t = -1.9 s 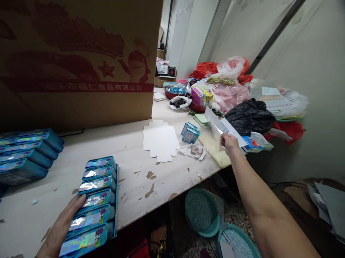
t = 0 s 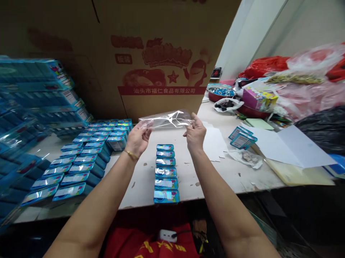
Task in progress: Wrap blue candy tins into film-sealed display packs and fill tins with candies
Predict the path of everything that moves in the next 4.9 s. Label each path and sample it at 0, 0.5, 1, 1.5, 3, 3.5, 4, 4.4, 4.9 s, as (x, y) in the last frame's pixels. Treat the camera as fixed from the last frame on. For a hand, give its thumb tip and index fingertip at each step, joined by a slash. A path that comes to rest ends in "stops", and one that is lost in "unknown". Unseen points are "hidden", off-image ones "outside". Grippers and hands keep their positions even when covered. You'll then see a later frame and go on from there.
display tray of six blue candy tins: (166, 174) (166, 174) (162, 180) (160, 188) (161, 188) (161, 195) (161, 199) (162, 175) (161, 174)
clear plastic film sleeve: (166, 120) (165, 140) (161, 150) (162, 146) (160, 145) (162, 155) (161, 185) (163, 175) (163, 179)
left hand: (148, 127)/(148, 121) (156, 148)/(156, 148) (149, 163)/(150, 162) (151, 158)/(152, 159) (149, 166)/(148, 166) (149, 177)/(148, 180) (145, 221)/(142, 229) (148, 188)/(147, 186) (143, 206)/(145, 200)
right hand: (185, 122)/(191, 114) (173, 150)/(172, 151) (171, 162)/(173, 162) (174, 155)/(172, 159) (175, 167)/(175, 164) (175, 172)/(174, 178) (179, 221)/(180, 228) (179, 188)/(178, 191) (183, 211)/(179, 212)

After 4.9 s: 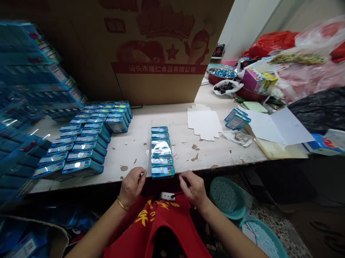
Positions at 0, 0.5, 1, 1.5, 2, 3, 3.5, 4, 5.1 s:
display tray of six blue candy tins: (162, 152) (162, 152) (158, 145) (157, 142) (148, 138) (157, 101) (159, 104) stops
clear plastic film sleeve: (162, 154) (159, 151) (159, 149) (157, 144) (147, 140) (158, 99) (159, 104) stops
white and blue folding cardboard tray: (204, 122) (204, 122) (204, 122) (204, 122) (204, 122) (204, 122) (202, 121) (172, 141) (164, 150)
left hand: (145, 175)/(146, 171) (147, 170)/(147, 168) (145, 166)/(145, 171) (140, 163)/(139, 168) (126, 154)/(128, 159) (141, 92)/(139, 96) (154, 127)/(153, 127) (147, 173)/(141, 155) (162, 168)/(157, 170)
right hand: (179, 178)/(176, 179) (158, 180)/(153, 180) (156, 173)/(153, 178) (157, 184)/(157, 192) (161, 116)/(163, 117) (179, 96)/(180, 96) (205, 139)/(201, 132) (179, 166)/(176, 166) (174, 168)/(175, 171)

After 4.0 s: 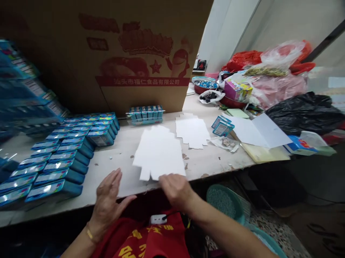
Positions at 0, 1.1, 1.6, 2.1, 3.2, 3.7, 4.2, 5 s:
white and blue folding cardboard tray: (159, 152) (152, 162) (150, 162) (148, 154) (147, 161) (137, 186) (140, 198) (140, 200)
left hand: (131, 191)/(122, 171) (148, 183)/(143, 186) (152, 181)/(151, 183) (152, 178)/(151, 183) (146, 193)/(151, 184) (126, 162)/(126, 158) (132, 168)/(135, 169) (135, 168)/(134, 165)
right hand: (165, 179)/(162, 180) (162, 182)/(164, 184) (157, 195)/(157, 184) (160, 180)/(154, 174) (151, 182)/(148, 174) (125, 217)/(123, 204) (147, 161)/(146, 157) (145, 165)/(143, 160)

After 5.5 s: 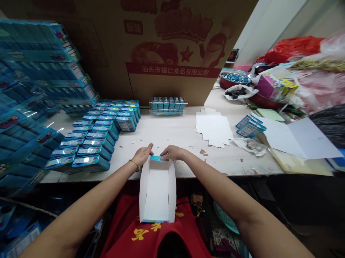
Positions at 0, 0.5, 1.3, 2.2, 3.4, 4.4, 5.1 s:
white and blue folding cardboard tray: (158, 189) (162, 165) (164, 153) (165, 160) (171, 163) stops
bunch of four blue candy tins: (127, 118) (127, 118) (127, 118) (127, 118) (127, 118) (129, 121) (134, 124)
blue candy tin: (131, 105) (131, 105) (131, 105) (131, 105) (132, 106) (141, 111) (141, 114)
left hand: (153, 144)/(153, 156) (157, 161)/(154, 151) (161, 164)/(156, 164) (157, 151)/(158, 151) (121, 135)/(115, 130) (117, 119)/(115, 116) (130, 111)/(130, 111)
right hand: (160, 160)/(161, 159) (174, 154)/(174, 151) (171, 167)/(174, 165) (177, 153)/(174, 153) (131, 100)/(137, 96) (139, 114)/(147, 111) (141, 118)/(144, 115)

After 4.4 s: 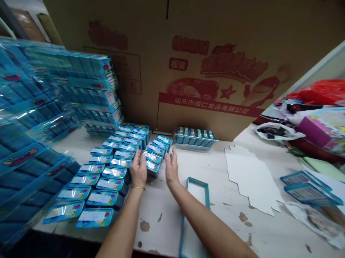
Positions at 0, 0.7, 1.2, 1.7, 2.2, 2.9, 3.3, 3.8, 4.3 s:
bunch of four blue candy tins: (154, 157) (159, 161) (212, 204) (213, 206) (213, 198) (213, 195) stops
blue candy tin: (165, 141) (163, 141) (163, 141) (163, 141) (163, 141) (159, 151) (219, 244) (217, 240) outside
blue candy tin: (95, 219) (95, 219) (95, 219) (95, 219) (95, 219) (95, 219) (101, 220) (125, 249) outside
left hand: (143, 155)/(140, 148) (159, 148)/(157, 144) (214, 192)/(203, 177) unknown
right hand: (168, 152)/(175, 146) (169, 157)/(170, 149) (236, 208)/(225, 188) (240, 207)/(235, 187) (211, 211)/(213, 183) (161, 155)/(158, 145) outside/(231, 254) outside/(216, 244) outside

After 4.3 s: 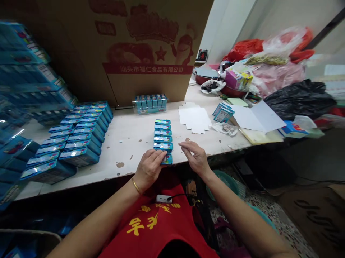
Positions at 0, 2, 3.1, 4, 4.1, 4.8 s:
clear plastic film sleeve: hidden (254, 127) (159, 127) (159, 136) (160, 136) (156, 81)
left hand: (162, 162)/(168, 152) (159, 137)/(156, 138) (171, 144)/(164, 129) (149, 138)/(149, 136) (147, 134)/(148, 133) (135, 90)/(132, 85)
right hand: (184, 148)/(179, 143) (256, 123)/(256, 127) (170, 135)/(171, 137) unknown

